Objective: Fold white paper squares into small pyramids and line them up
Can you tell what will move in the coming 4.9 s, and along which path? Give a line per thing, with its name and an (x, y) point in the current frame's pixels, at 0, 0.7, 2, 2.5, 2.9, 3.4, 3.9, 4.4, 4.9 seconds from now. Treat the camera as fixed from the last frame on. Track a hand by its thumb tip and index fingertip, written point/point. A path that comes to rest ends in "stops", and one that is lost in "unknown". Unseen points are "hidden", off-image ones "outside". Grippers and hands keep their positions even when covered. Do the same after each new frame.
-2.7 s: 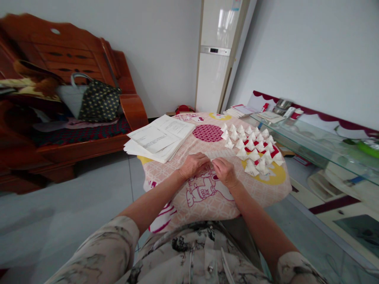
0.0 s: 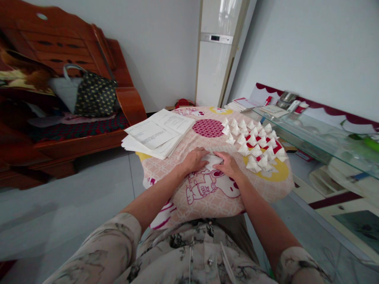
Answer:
left hand: (207, 162)/(210, 154) (204, 159)/(207, 155) (203, 162)/(206, 165) (204, 163)/(207, 164) (207, 166)/(210, 165) (208, 166)/(209, 166) (201, 165)/(199, 168) (202, 163)/(207, 161) (199, 163)/(197, 166)
right hand: (214, 166)/(212, 153) (216, 162)/(210, 153) (216, 162)/(214, 167) (217, 164)/(214, 168) (212, 165)/(211, 168) (228, 156)/(225, 160) (211, 164)/(210, 167) (207, 168)/(210, 169) (212, 163)/(214, 167)

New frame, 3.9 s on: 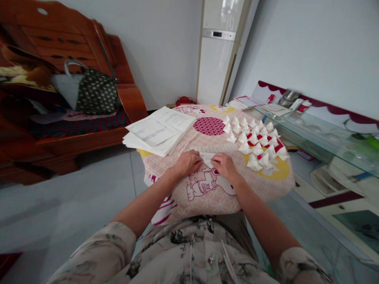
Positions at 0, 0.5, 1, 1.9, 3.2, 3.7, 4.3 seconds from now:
folded white paper: (208, 159) (208, 159) (208, 159) (213, 149) (211, 161) (211, 163) (211, 167)
left hand: (202, 163)/(200, 166) (203, 161)/(207, 159) (200, 161)/(198, 163) (209, 154)/(207, 148) (201, 160)/(206, 157) (199, 160)/(206, 157) (204, 166)/(205, 168)
right hand: (212, 161)/(211, 165) (208, 166)/(211, 167) (213, 161)/(215, 165) (219, 151)/(217, 148) (221, 159)/(217, 159) (220, 160)/(218, 162) (220, 164)/(218, 169)

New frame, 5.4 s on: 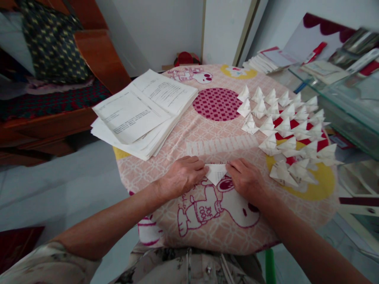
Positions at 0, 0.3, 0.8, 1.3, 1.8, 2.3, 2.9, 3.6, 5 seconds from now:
folded white paper: (216, 173) (214, 173) (215, 170) (215, 170) (214, 170) (214, 172) (215, 172) (214, 173) (206, 170)
left hand: (206, 174)/(204, 174) (206, 174)/(204, 174) (207, 175)/(207, 173) (207, 173)/(206, 173) (207, 172)/(207, 171) (207, 173)/(211, 169) (208, 174)/(209, 171) (208, 173)/(208, 172) (190, 160)/(193, 162)
right hand: (230, 169)/(225, 171) (223, 176)/(218, 173) (217, 188)/(211, 184) (220, 185)/(213, 180) (218, 184)/(212, 179) (216, 183)/(213, 177) (220, 180)/(217, 175) (218, 180)/(215, 174) (215, 181)/(208, 174)

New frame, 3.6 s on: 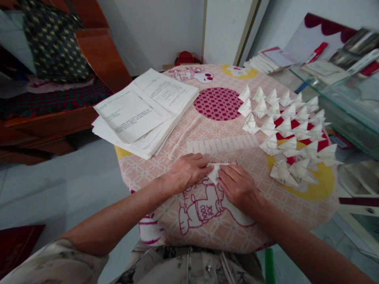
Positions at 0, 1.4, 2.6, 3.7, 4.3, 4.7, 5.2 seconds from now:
folded white paper: (215, 172) (207, 169) (199, 165) (208, 162) (216, 166) stops
left hand: (209, 173)/(209, 171) (191, 159)/(194, 162) (194, 162)/(198, 152) (206, 163)/(206, 145) (213, 162)/(217, 155) (213, 161)/(217, 153) (216, 157)/(214, 153)
right hand: (219, 179)/(216, 174) (216, 180)/(209, 173) (201, 179)/(198, 165) (214, 162)/(210, 162) (222, 160)/(214, 161) stops

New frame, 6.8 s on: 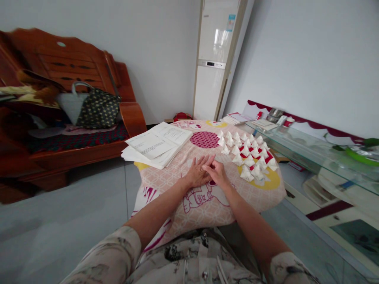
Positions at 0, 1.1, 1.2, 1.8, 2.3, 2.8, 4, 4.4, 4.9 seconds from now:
folded white paper: hidden (208, 173) (208, 173) (207, 175) (206, 175) (207, 176) (205, 172) (203, 169) (201, 165)
left hand: (213, 176)/(213, 157) (208, 180)/(209, 166) (208, 180)/(208, 166) (202, 175)/(207, 157) (207, 171)/(207, 171) (205, 171)/(207, 173) (205, 165)/(204, 167) (201, 162)/(199, 165) (196, 158)/(194, 161)
right hand: (203, 167)/(207, 169) (213, 171)/(209, 168) (213, 173)/(207, 169) (211, 172)/(210, 171) (210, 169)/(210, 171) (209, 170)/(209, 171) (210, 169)/(209, 171) (212, 170)/(212, 173) (217, 165)/(216, 168)

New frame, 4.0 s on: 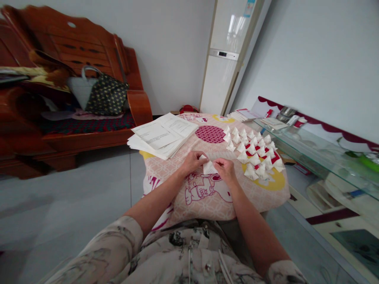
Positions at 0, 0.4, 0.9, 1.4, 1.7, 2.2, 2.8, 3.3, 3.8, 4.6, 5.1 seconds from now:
folded white paper: (208, 166) (207, 163) (206, 160) (206, 159) (206, 157) (207, 158) (208, 158) (207, 158) (209, 161) stops
left hand: (210, 160)/(207, 162) (206, 156)/(203, 159) (201, 152)/(198, 155) (203, 151)/(199, 156) (205, 158)/(204, 152) (203, 159)/(206, 152) (205, 160)/(210, 150) (207, 162)/(210, 146) (208, 157)/(214, 153) (213, 163)/(213, 155) (210, 159)/(209, 161)
right hand: (214, 164)/(213, 166) (216, 165)/(215, 168) (221, 161)/(220, 163) (218, 160)/(216, 163) (218, 162)/(215, 158) (216, 162)/(213, 161) (213, 161)/(211, 164) (211, 160)/(207, 161) (213, 162)/(212, 162) (215, 160)/(214, 161) (214, 160)/(215, 164)

